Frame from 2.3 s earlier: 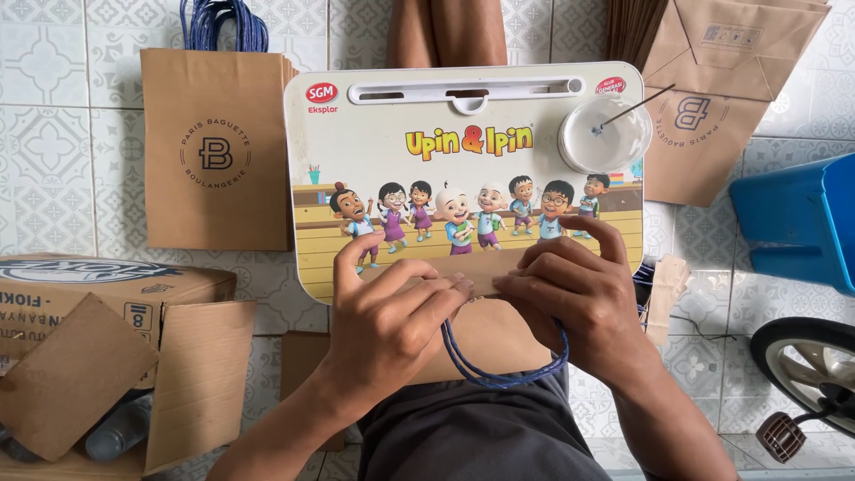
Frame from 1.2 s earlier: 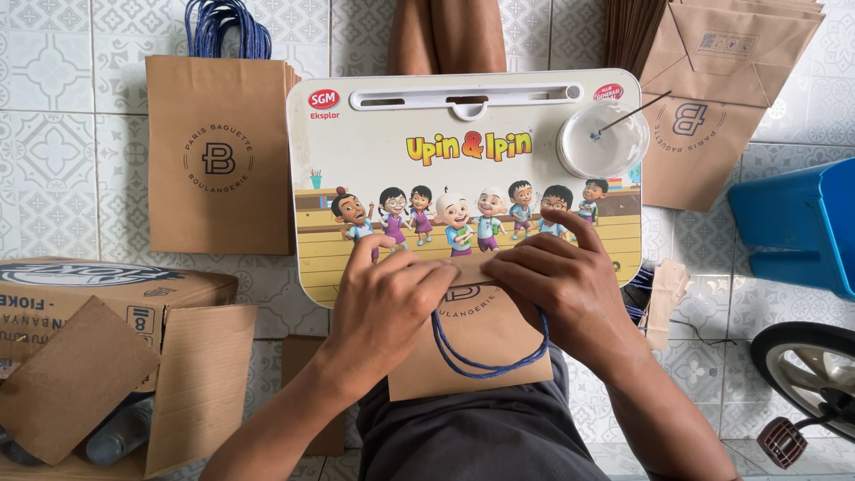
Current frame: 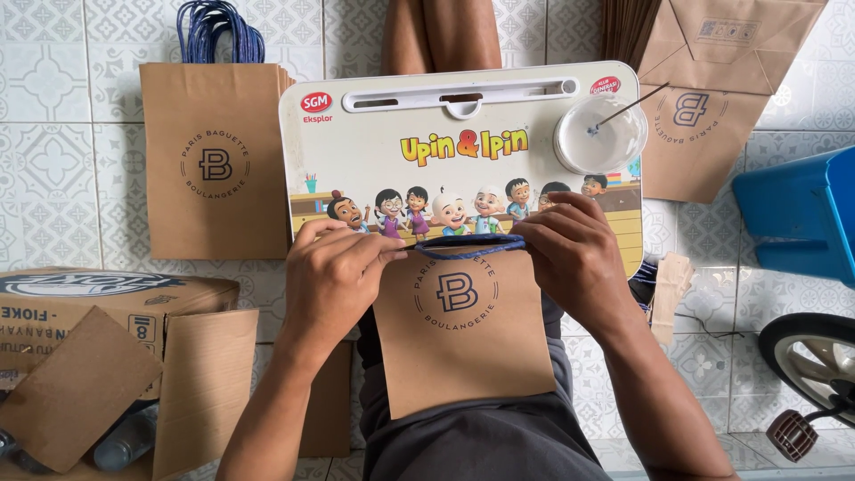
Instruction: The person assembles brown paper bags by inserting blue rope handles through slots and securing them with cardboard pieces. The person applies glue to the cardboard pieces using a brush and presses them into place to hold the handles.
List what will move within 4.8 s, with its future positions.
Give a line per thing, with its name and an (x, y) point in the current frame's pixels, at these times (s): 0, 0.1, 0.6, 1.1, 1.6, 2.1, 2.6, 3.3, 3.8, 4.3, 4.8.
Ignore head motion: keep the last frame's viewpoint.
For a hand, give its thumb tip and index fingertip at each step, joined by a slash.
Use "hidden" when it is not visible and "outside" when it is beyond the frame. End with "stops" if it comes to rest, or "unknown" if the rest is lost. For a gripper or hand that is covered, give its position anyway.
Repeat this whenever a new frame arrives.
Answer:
brown paper bag with blue handles: (462, 321) (461, 321) (455, 321) (470, 300) (242, 114) (200, 148) (210, 161) (215, 97) stops
left hand: (398, 250)/(394, 251) (399, 250)/(393, 248) (384, 304)/(370, 271) (258, 379)/(331, 333) (127, 330)/(151, 260) (177, 208)/(145, 240) (208, 228)/(166, 251) (305, 181)/(321, 167) outside/(848, 269) (638, 295)/(650, 265) (634, 285)/(656, 255)
right hand: (524, 230)/(510, 233) (518, 225)/(510, 227) (524, 239)/(515, 237) (634, 198)/(629, 176) outside (232, 51)/(243, 36) (248, 85)/(253, 60) (514, 124)/(499, 102) (833, 304)/(824, 292) (644, 303)/(679, 292) (662, 307)/(694, 299)

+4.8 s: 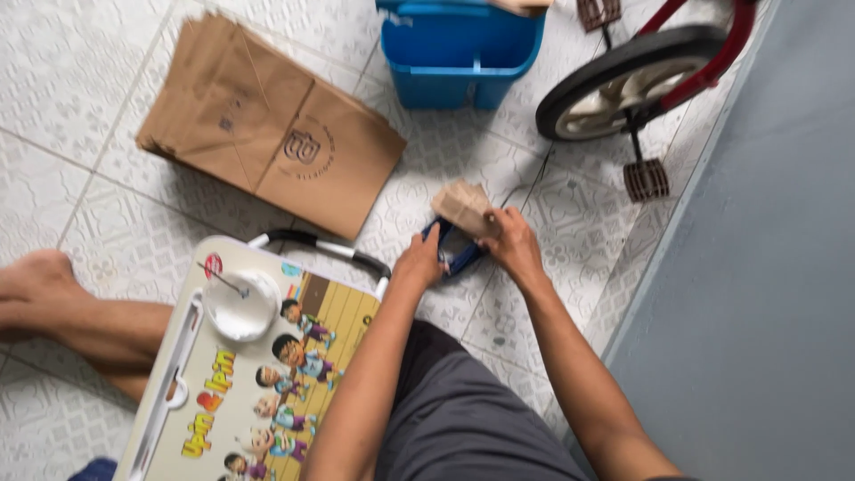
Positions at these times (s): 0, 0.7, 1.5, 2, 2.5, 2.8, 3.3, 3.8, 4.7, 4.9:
flat brown paper bag without handles: (281, 134) (281, 134) (284, 139) (315, 155) (227, 111) outside (199, 444) (216, 437) (246, 436) (231, 446)
left hand: (447, 264)/(435, 225) (273, 160)/(244, 116) (225, 139)/(192, 110) (216, 139)/(215, 123) outside outside outside outside outside outside
right hand: (481, 244)/(486, 215) (473, 245)/(482, 216) (360, 219)/(377, 205) (366, 226)/(381, 221) (352, 178)/(364, 178) outside (59, 430)/(39, 444) outside outside (268, 454)/(258, 455)

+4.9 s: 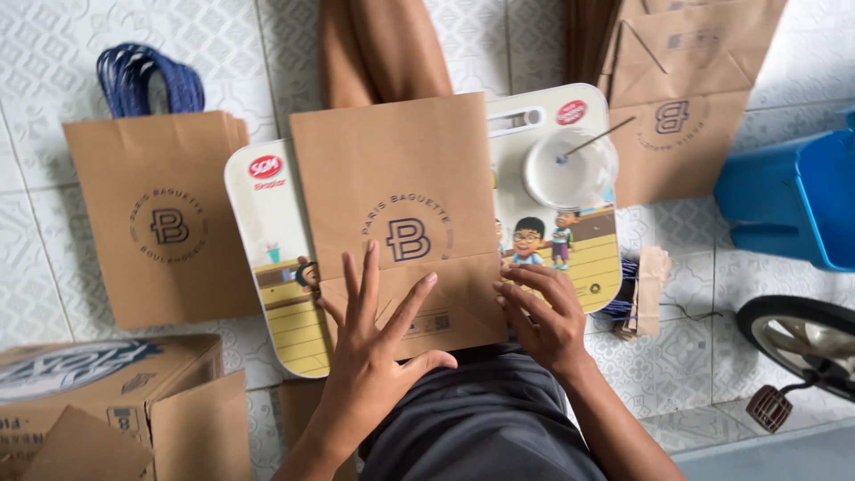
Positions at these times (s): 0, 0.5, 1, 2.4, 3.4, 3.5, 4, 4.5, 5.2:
flat brown paper bag without handles: (401, 227) (408, 293) stops
blue rope handle with cardboard strip: hidden hidden hidden (737, 294) (441, 301) (440, 298) (442, 293) (445, 295) (453, 391)
thin glue brush: (597, 138) (597, 138) (597, 138) (597, 138) (580, 147) (580, 144) (593, 161) (593, 178) (492, 400)
left hand: (458, 360)/(433, 277) (546, 307)/(558, 321) (693, 316)/(691, 311) (480, 318)/(483, 310) (427, 306)/(451, 262) (423, 305)/(447, 259) (426, 301)/(446, 256) (428, 295)/(440, 253) (441, 379)/(462, 327)
right hand: (504, 294)/(498, 286) (655, 272)/(671, 262) (652, 306)/(674, 292) (710, 307)/(757, 290) (599, 154)/(599, 131) (592, 149)/(593, 127) (624, 165)/(630, 162) (627, 191)/(627, 191) (522, 422)/(528, 417)

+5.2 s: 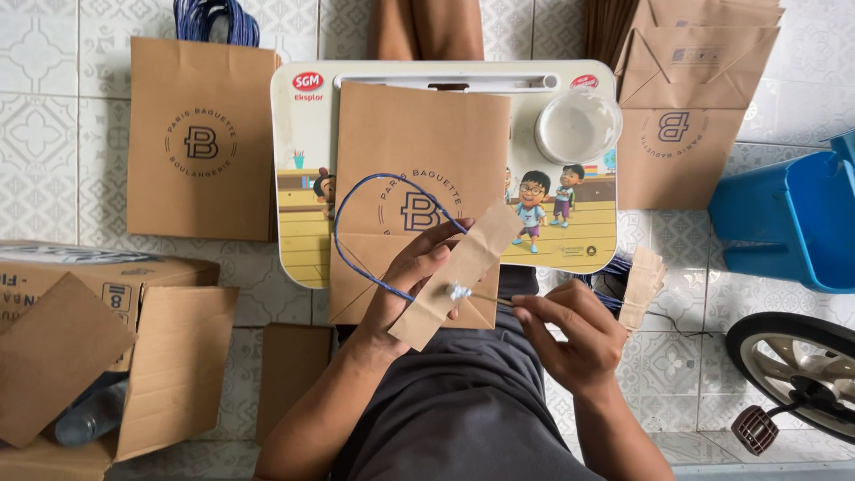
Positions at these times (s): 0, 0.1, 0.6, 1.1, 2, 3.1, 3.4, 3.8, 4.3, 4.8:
blue rope handle with cardboard strip: (454, 277) (455, 278) (451, 276) (450, 277) (452, 276) (450, 265) (444, 264) stops
thin glue brush: (489, 299) (500, 281) (515, 263) (458, 318) (515, 250) (462, 288) (447, 305) (475, 283) (439, 317) (440, 300)
left hand: (446, 252)/(470, 224) (439, 254)/(463, 225) (436, 254)/(465, 228) (441, 251)/(467, 232) (436, 253)/(464, 231) (436, 246)/(462, 228) (432, 246)/(457, 224) (428, 241)/(452, 224) (431, 243)/(456, 226) (428, 244)/(448, 227)
right hand: (517, 307)/(524, 300) (522, 290)/(525, 289) (542, 277)/(541, 279) (483, 331)/(489, 325) (544, 263)/(540, 265) (495, 303)/(501, 299) (486, 315)/(491, 311) (503, 294)/(507, 295) (467, 335)/(472, 333) (467, 314)/(474, 315)

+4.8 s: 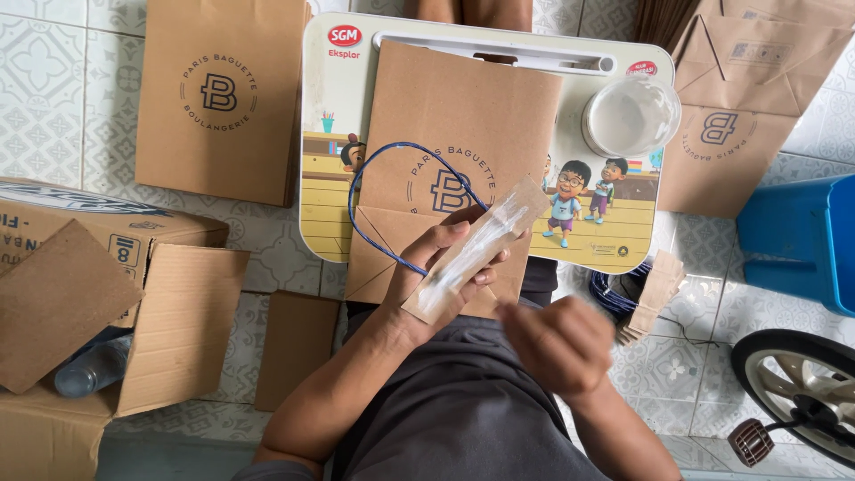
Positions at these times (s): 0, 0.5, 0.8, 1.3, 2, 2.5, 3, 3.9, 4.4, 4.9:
thin glue brush: (478, 291) (514, 267) (545, 249) (550, 249) (541, 241) (480, 289) (503, 270) (484, 281) (441, 324) (539, 239)
right hand: (500, 307)/(508, 309) (541, 284)/(542, 291) (574, 264)/(574, 272) (580, 262)/(583, 270) (562, 255)/(567, 262) (514, 299)/(511, 307) (529, 288)/(536, 285) (516, 292)/(514, 301) (476, 331)/(468, 337) (567, 258)/(568, 263)

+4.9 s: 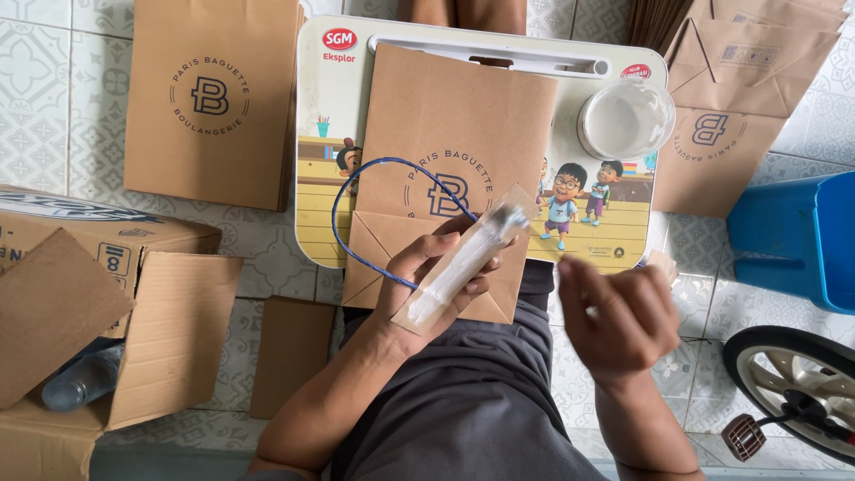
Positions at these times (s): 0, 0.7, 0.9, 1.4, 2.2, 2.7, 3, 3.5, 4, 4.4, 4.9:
blue rope handle with cardboard strip: (464, 261) (468, 259) (468, 262) (463, 255) (462, 252) (453, 243) (446, 232) (439, 211) (434, 216) (450, 236) (500, 248)
thin glue brush: (540, 242) (552, 235) (545, 235) (495, 281) (471, 290) (649, 168) (657, 127) (647, 142) stops
left hand: (456, 238)/(482, 214) (462, 241)/(488, 220) (462, 245)/(488, 221) (456, 231)/(481, 209) (449, 233)/(471, 218) (443, 222)/(476, 204) (430, 208)/(476, 197) (410, 198)/(464, 163) (419, 241)/(367, 169) (431, 268)/(336, 175) (434, 230)/(397, 173)
right hand: (568, 260)/(569, 266) (579, 245)/(581, 253) (570, 248)/(573, 256) (526, 290)/(524, 296) (493, 304)/(501, 299) (667, 189)/(668, 194) (667, 137)/(669, 138) (591, 238)/(605, 221) (466, 347)/(577, 276) (536, 298)/(635, 229) (589, 229)/(590, 167)

